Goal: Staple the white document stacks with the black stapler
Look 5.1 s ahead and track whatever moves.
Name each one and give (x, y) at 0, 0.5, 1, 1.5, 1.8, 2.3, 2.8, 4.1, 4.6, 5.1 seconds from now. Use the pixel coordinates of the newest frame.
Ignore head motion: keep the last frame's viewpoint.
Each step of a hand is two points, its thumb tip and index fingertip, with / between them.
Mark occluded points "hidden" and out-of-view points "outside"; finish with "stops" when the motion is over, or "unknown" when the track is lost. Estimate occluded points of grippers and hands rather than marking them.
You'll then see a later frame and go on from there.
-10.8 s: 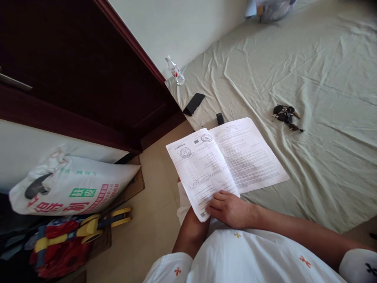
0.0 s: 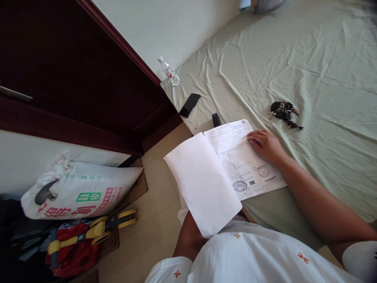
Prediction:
white document stack: (223, 171) (224, 171) (223, 171) (224, 171) (223, 171) (225, 170) (223, 171) (231, 168) (235, 167) (237, 163)
right hand: (250, 140)/(245, 141) (250, 140)/(245, 141) (250, 140)/(245, 141) (250, 140)/(245, 141) (250, 140)/(245, 141) (250, 140)/(245, 141) (250, 140)/(245, 141) (252, 139)/(246, 141) (205, 199)/(191, 205) (224, 172)/(226, 176)

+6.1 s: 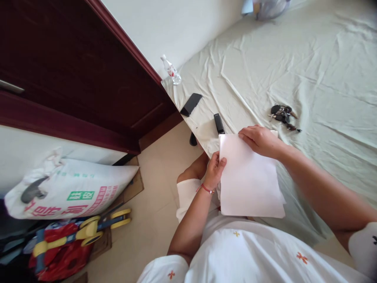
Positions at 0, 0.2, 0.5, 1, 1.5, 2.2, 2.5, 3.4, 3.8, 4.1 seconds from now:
white document stack: (250, 175) (251, 167) (252, 168) (259, 178) (260, 181) (257, 172) (254, 164) (255, 161) (254, 161) (256, 166)
left hand: (225, 158)/(226, 155) (231, 157)/(236, 159) (229, 156)/(231, 156) (237, 164)/(239, 161) (227, 153)/(233, 154) (222, 142)/(223, 144) (219, 138)/(220, 139) (219, 135)/(219, 124) (212, 135)/(220, 125) (221, 134)/(217, 125)
right hand: (240, 135)/(239, 141) (239, 129)/(239, 134) (243, 126)/(247, 132) (227, 142)/(227, 145) (225, 146)/(228, 151) (236, 132)/(237, 137) (233, 128)/(235, 132) (235, 125)/(236, 129) (235, 125)/(237, 129) (237, 128)/(239, 132)

